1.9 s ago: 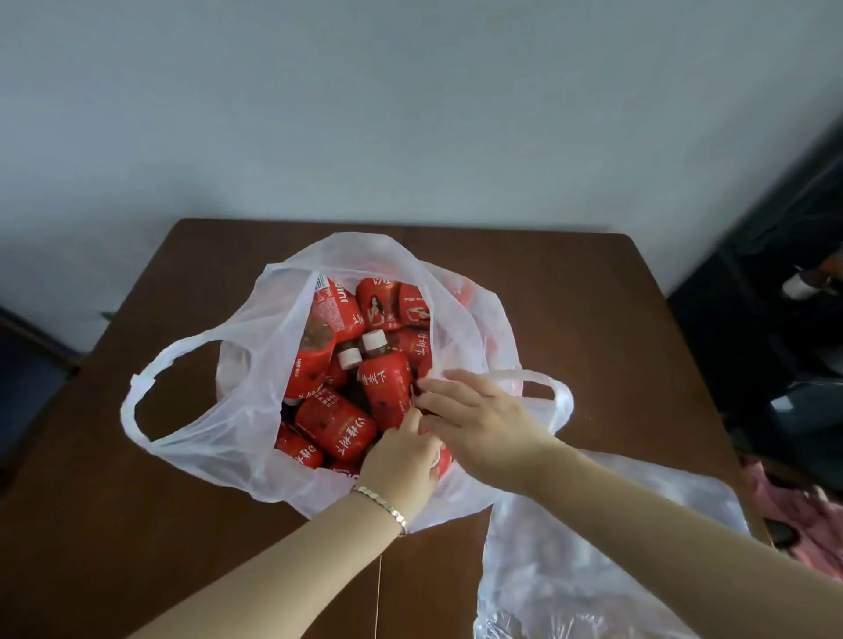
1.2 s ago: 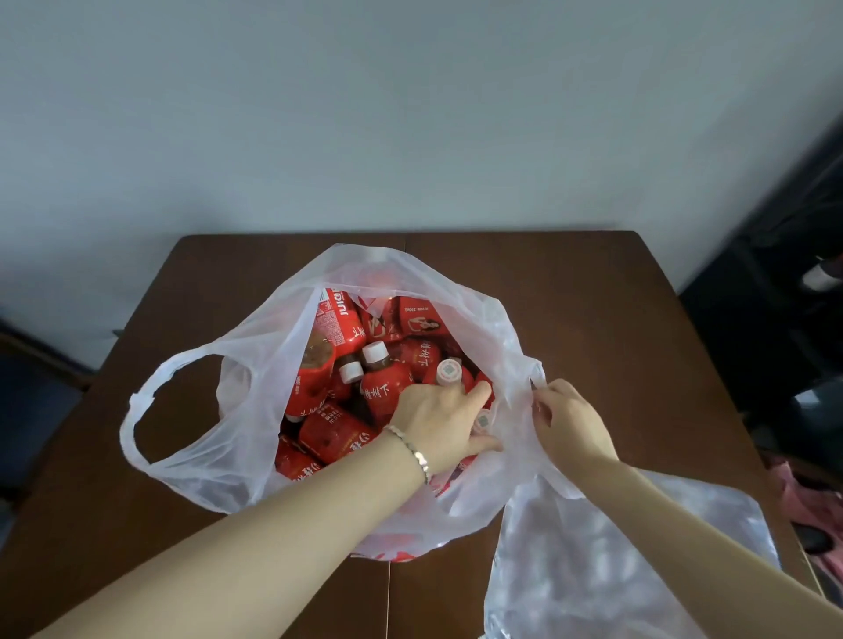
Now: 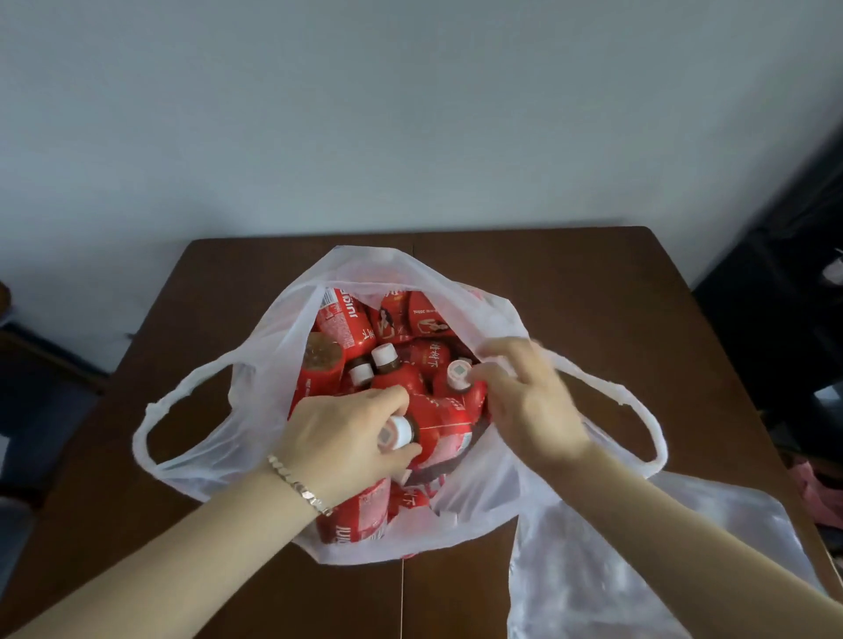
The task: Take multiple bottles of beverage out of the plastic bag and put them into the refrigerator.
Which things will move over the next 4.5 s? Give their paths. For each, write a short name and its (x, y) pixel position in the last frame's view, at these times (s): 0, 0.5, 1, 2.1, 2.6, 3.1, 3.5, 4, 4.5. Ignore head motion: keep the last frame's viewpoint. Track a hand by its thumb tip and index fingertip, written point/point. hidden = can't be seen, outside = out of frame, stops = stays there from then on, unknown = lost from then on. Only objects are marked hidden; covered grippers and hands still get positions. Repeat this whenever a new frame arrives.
red juice bottle with white cap: (458, 386) (459, 392) (532, 473) hidden hidden hidden hidden hidden hidden
red juice bottle with white cap: (435, 428) (388, 417) (416, 454) hidden hidden hidden hidden hidden hidden
red juice bottle with white cap: (356, 501) (295, 529) outside hidden hidden hidden hidden hidden hidden
left hand: (439, 435)/(415, 409) (396, 417)/(370, 375) (423, 459)/(374, 418) unknown
right hand: (484, 372)/(465, 370) (443, 380)/(462, 367) (514, 413)/(552, 409) unknown

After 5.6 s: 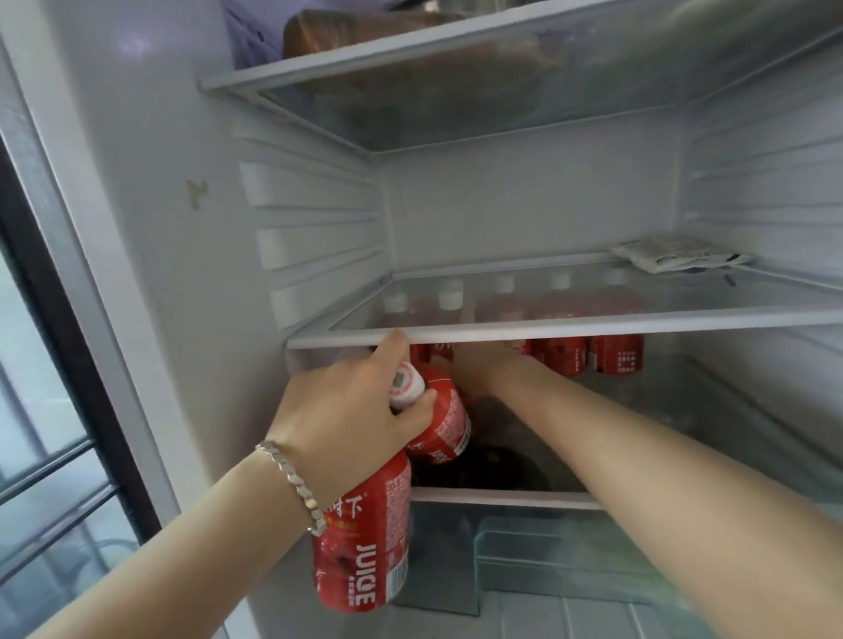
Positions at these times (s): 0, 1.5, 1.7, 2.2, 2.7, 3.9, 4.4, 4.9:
red juice bottle with white cap: (448, 347) (453, 364) (453, 364) (453, 364) (453, 364) (446, 352) (452, 359) (452, 359)
red juice bottle with white cap: (435, 412) (551, 423) (558, 425) (626, 412) (589, 377) (571, 353) stops
red juice bottle with white cap: (362, 524) (430, 461) (431, 426) (521, 387) (519, 375) (509, 352) stops
left hand: (446, 378)/(412, 360) (443, 391)/(420, 347) (498, 464)/(404, 378) (557, 440)/(518, 340) (555, 398)/(491, 362) (476, 397)/(465, 335) (460, 418)/(460, 357) outside
right hand: (434, 360)/(438, 355) (520, 398)/(561, 370) (527, 400)/(574, 375) (592, 382)/(642, 368) (546, 369)/(605, 326) (498, 388)/(516, 379) (513, 428)/(508, 439) outside

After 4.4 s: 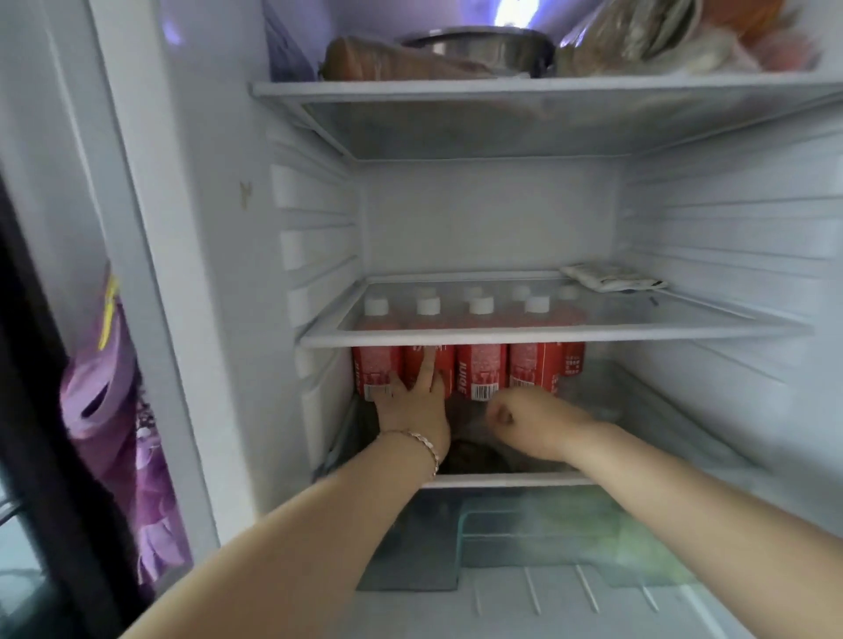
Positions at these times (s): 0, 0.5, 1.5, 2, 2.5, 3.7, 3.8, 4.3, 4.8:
left hand: (439, 414)/(438, 358) outside unknown
right hand: (490, 421)/(484, 431) outside unknown

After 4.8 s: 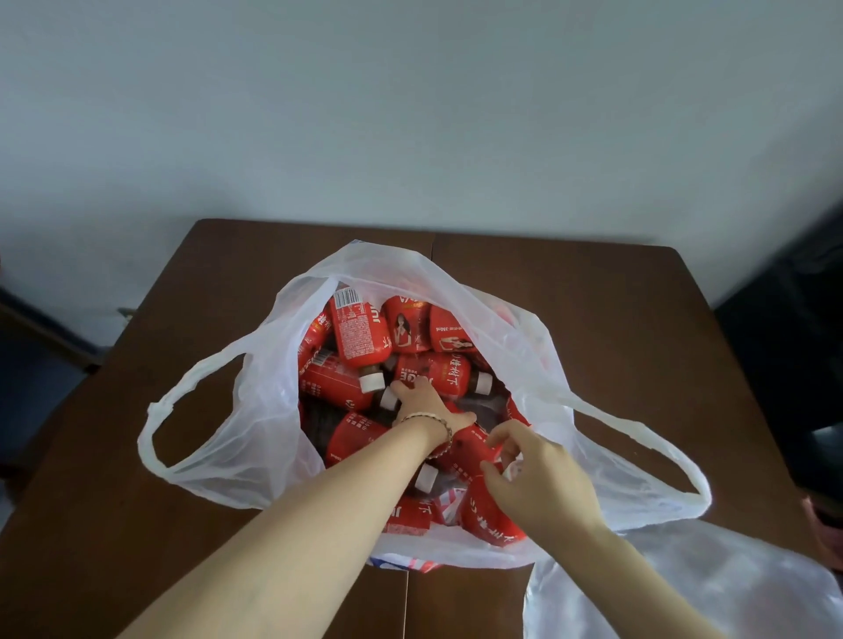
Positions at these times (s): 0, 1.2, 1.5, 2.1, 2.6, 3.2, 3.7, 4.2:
red juice bottle with white cap: (495, 509) (494, 524) (513, 531) outside hidden hidden hidden hidden
red juice bottle with white cap: (464, 445) (451, 443) (470, 444) (598, 455) hidden hidden hidden hidden
red juice bottle with white cap: (360, 331) (360, 335) (365, 362) (459, 470) hidden hidden hidden hidden
left hand: (474, 414)/(420, 377) (373, 386)/(376, 363) (398, 357)/(379, 348) (533, 397)/(506, 362) unknown
right hand: (482, 450)/(482, 437) (454, 444)/(459, 407) (460, 460)/(478, 439) (634, 506)/(664, 451) unknown

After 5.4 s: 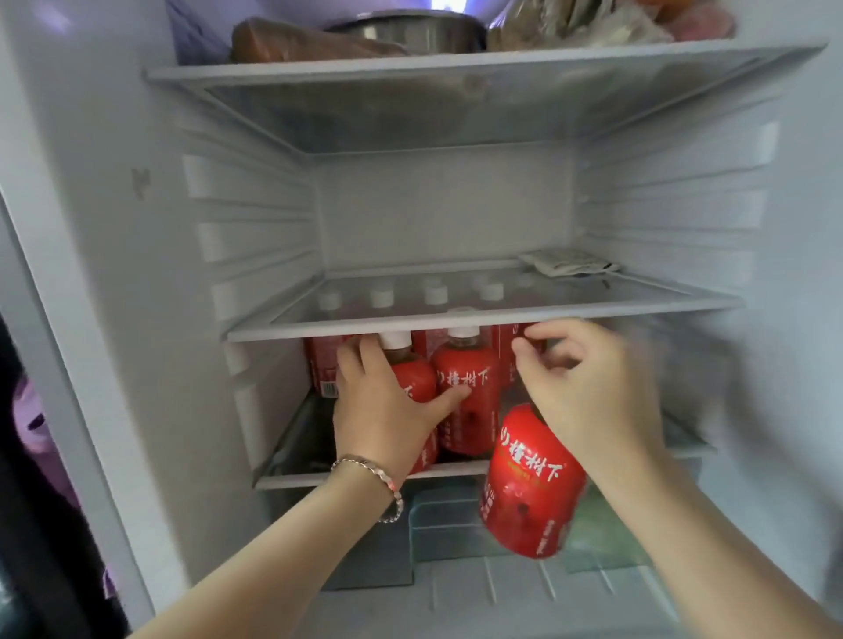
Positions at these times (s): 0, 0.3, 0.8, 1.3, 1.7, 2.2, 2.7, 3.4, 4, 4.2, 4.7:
red juice bottle with white cap: (533, 477) (589, 421) (589, 401) (553, 343) (546, 346) (546, 346) (546, 346) (546, 346) hidden hidden hidden
red juice bottle with white cap: (466, 393) (466, 393) (466, 393) (466, 393) (467, 390) (395, 378) (382, 373) (407, 412) hidden hidden hidden
red juice bottle with white cap: (406, 408) (407, 404) (411, 397) (407, 393) (405, 393) (335, 371) (307, 365) (326, 424) hidden hidden hidden
left hand: (471, 385)/(381, 326) (457, 388)/(374, 329) (456, 396)/(373, 332) (450, 393)/(373, 329) (439, 387)/(374, 328) (355, 385)/(321, 325) (344, 402)/(342, 330) outside unknown
right hand: (513, 335)/(517, 331) (592, 291)/(601, 303) (552, 339)/(600, 335) (529, 332)/(568, 324) (457, 374)/(468, 335) (369, 387)/(400, 319) (359, 384)/(413, 336) outside unknown

